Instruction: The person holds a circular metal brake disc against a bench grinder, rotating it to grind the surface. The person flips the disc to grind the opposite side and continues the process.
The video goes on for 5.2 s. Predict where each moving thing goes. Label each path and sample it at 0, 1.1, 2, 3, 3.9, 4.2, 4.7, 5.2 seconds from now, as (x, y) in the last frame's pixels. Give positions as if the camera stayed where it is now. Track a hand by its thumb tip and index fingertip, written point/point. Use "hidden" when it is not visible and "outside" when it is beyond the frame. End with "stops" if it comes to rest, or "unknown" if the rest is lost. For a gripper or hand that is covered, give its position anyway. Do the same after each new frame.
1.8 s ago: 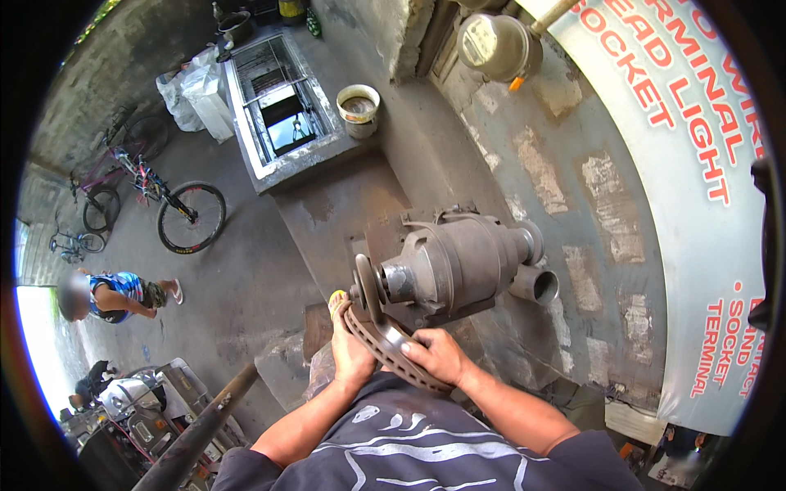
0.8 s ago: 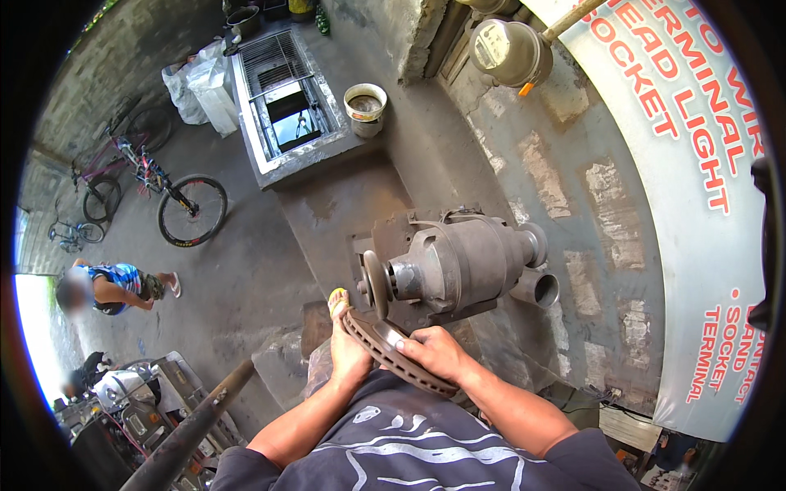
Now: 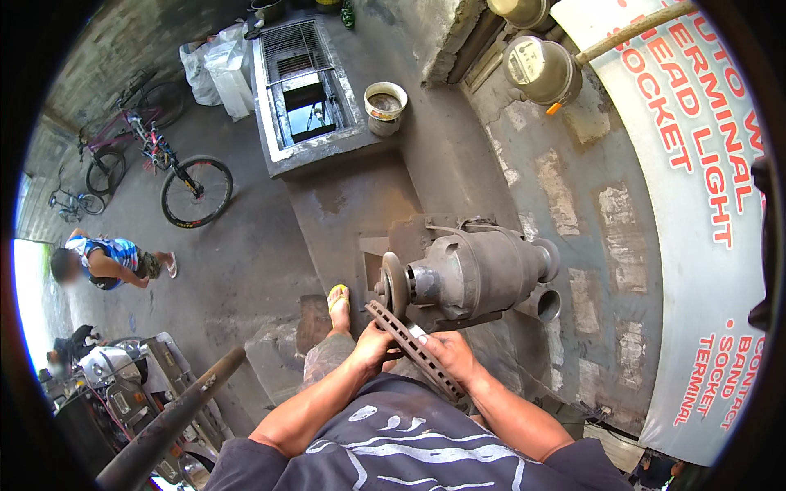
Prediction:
metal brake disc: (415, 350) (411, 352) (416, 348) (409, 350) (415, 350) (408, 356) (458, 387) (481, 397)
left hand: (404, 331)/(400, 322) (397, 319)/(397, 316) (407, 315)/(400, 301) (399, 322)/(384, 302) (401, 323)/(400, 319) (389, 326)/(397, 327) (422, 370)/(429, 367) (469, 394)/(464, 377)
right hand: (420, 338)/(419, 354) (421, 348)/(425, 353) (421, 340)/(426, 351) (416, 344)/(420, 352) (417, 341)/(422, 352) (409, 349)/(419, 357) (455, 402)/(464, 388) (525, 390)/(502, 377)

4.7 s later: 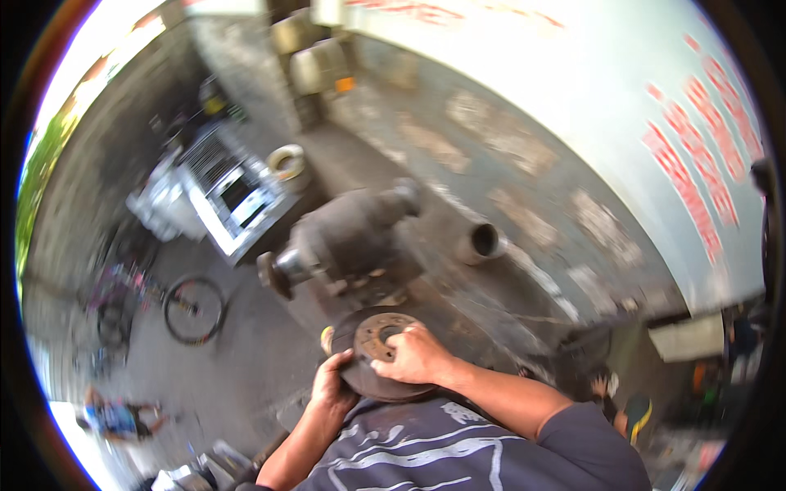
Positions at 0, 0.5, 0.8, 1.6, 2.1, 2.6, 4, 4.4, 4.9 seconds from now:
metal brake disc: (388, 351) (420, 352) (388, 361) (309, 346) (306, 336) (307, 336) (312, 336) (311, 336) (318, 343)
left hand: (345, 348)/(359, 346) (371, 346)/(377, 337) (327, 357)/(342, 355) (268, 354)/(272, 352) (267, 344)/(270, 344) (268, 338)/(271, 339) stops
right hand: (376, 362)/(393, 350) (481, 327)/(445, 326) (444, 346)/(419, 342) (337, 318)/(327, 327) (340, 309)/(327, 321) (343, 312)/(330, 322) (352, 314)/(338, 322) (348, 311)/(334, 319) (361, 318)/(348, 325)

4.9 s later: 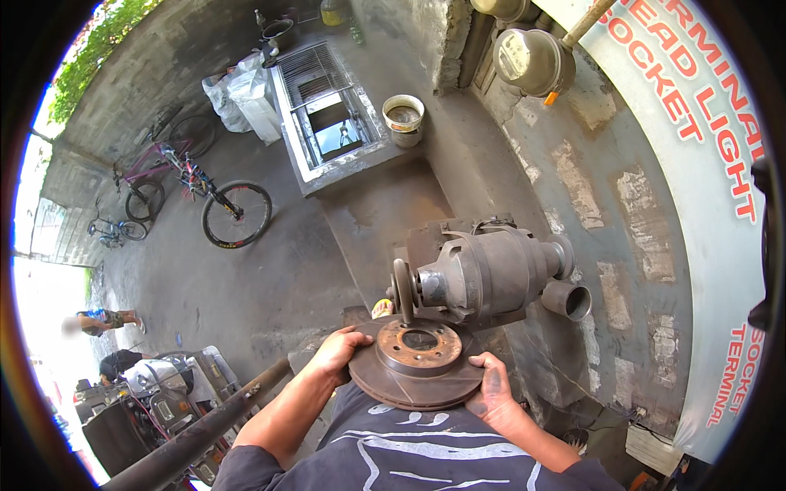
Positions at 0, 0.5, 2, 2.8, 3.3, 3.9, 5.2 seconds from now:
metal brake disc: (416, 358) (418, 357) (426, 350) (417, 350) (433, 385) (415, 365) (411, 350)
left hand: (370, 338)/(362, 327) (373, 333)/(378, 330) (380, 326)/(388, 329) (371, 330)/(384, 334) (377, 368)/(393, 354) (370, 348)/(379, 338) (364, 325)/(378, 329)
right hand: (474, 356)/(453, 353) (475, 356)/(454, 352) (480, 352)/(460, 348) (473, 349)/(450, 344) (486, 366)/(461, 363) (468, 350)/(444, 351) (464, 342)/(443, 341)

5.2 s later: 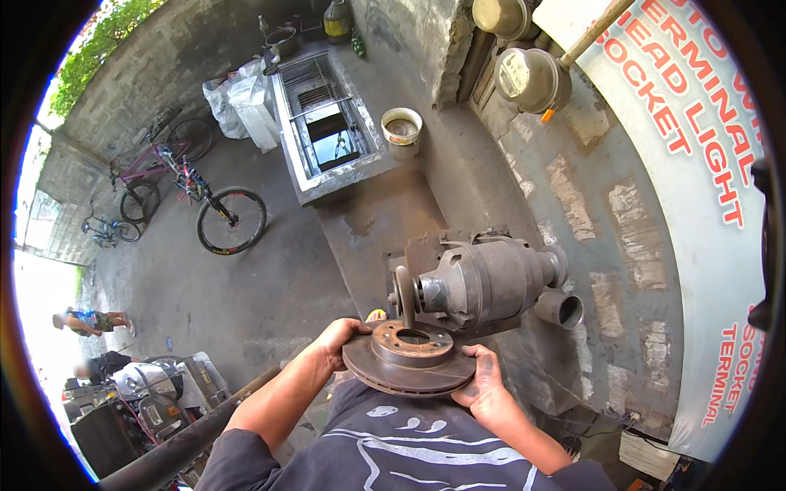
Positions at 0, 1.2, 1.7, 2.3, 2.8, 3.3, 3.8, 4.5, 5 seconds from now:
metal brake disc: (409, 354) (413, 355) (421, 359) (413, 351) (413, 361) (414, 357) (403, 365) (417, 382) (408, 348)
left hand: (363, 328)/(376, 333) (370, 324)/(384, 331) (378, 326)/(389, 333) (371, 324)/(386, 329) (372, 330)/(384, 336) (372, 329)/(385, 334) (358, 342)/(367, 341) (368, 382)/(371, 360) (359, 331)/(372, 332)
right hand: (462, 345)/(441, 345) (470, 349)/(448, 347) (477, 352)/(454, 349) (471, 343)/(451, 341) (475, 355)/(452, 354) (476, 352)/(453, 351) (463, 356)/(439, 353) (465, 367)/(443, 365) (459, 344)/(440, 343)

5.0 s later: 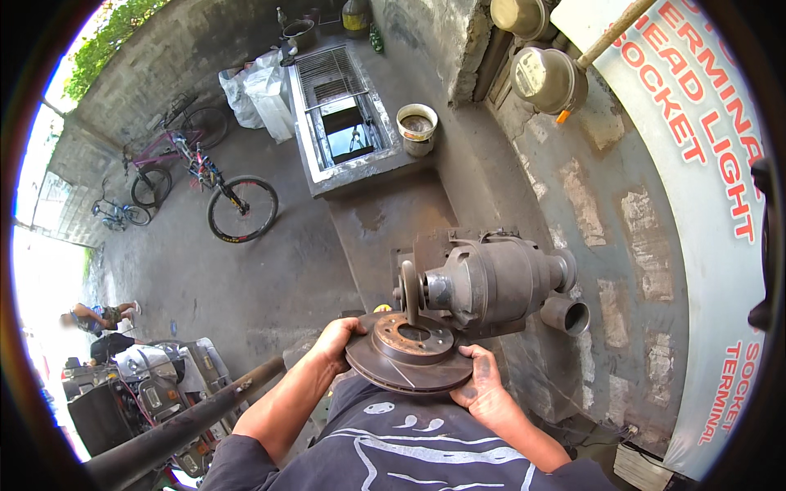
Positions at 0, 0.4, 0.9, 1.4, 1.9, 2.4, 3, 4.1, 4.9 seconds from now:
metal brake disc: (410, 349) (407, 352) (412, 353) (420, 357) (420, 361) (413, 359) (414, 353) (424, 358) (427, 357)
left hand: (362, 329)/(375, 331) (360, 330)/(373, 332) (365, 328)/(378, 329) (373, 332)/(385, 333) (372, 340)/(383, 334) (369, 339)/(374, 329) (371, 327)/(383, 330) (381, 332)/(391, 333) (385, 335)/(393, 332)
right hand: (462, 347)/(442, 345) (460, 350)/(439, 349) (463, 353)/(445, 350) (470, 355)/(452, 351) (474, 360)/(455, 357) (470, 359)/(453, 356) (468, 353)/(450, 349) (477, 362)/(459, 358) (480, 360)/(461, 356)

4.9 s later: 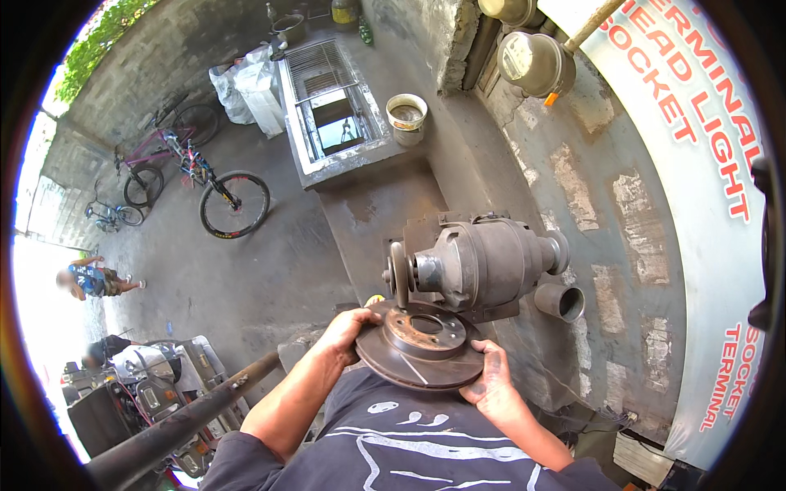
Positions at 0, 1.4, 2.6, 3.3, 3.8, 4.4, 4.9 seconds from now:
metal brake disc: (420, 342) (408, 332) (416, 336) (407, 344) (413, 346) (417, 341) (406, 383)
left hand: (376, 321)/(385, 317) (356, 318)/(370, 320) (369, 313)/(381, 312) (360, 328)/(368, 327) (366, 324)/(373, 323) (367, 324)/(377, 324) (353, 373)/(364, 362)
right hand: (474, 344)/(454, 342) (458, 329)/(439, 327) (467, 337)/(447, 331) (465, 342)/(444, 340) (467, 342)/(446, 339) (468, 337)/(447, 336) (456, 348)/(432, 352)

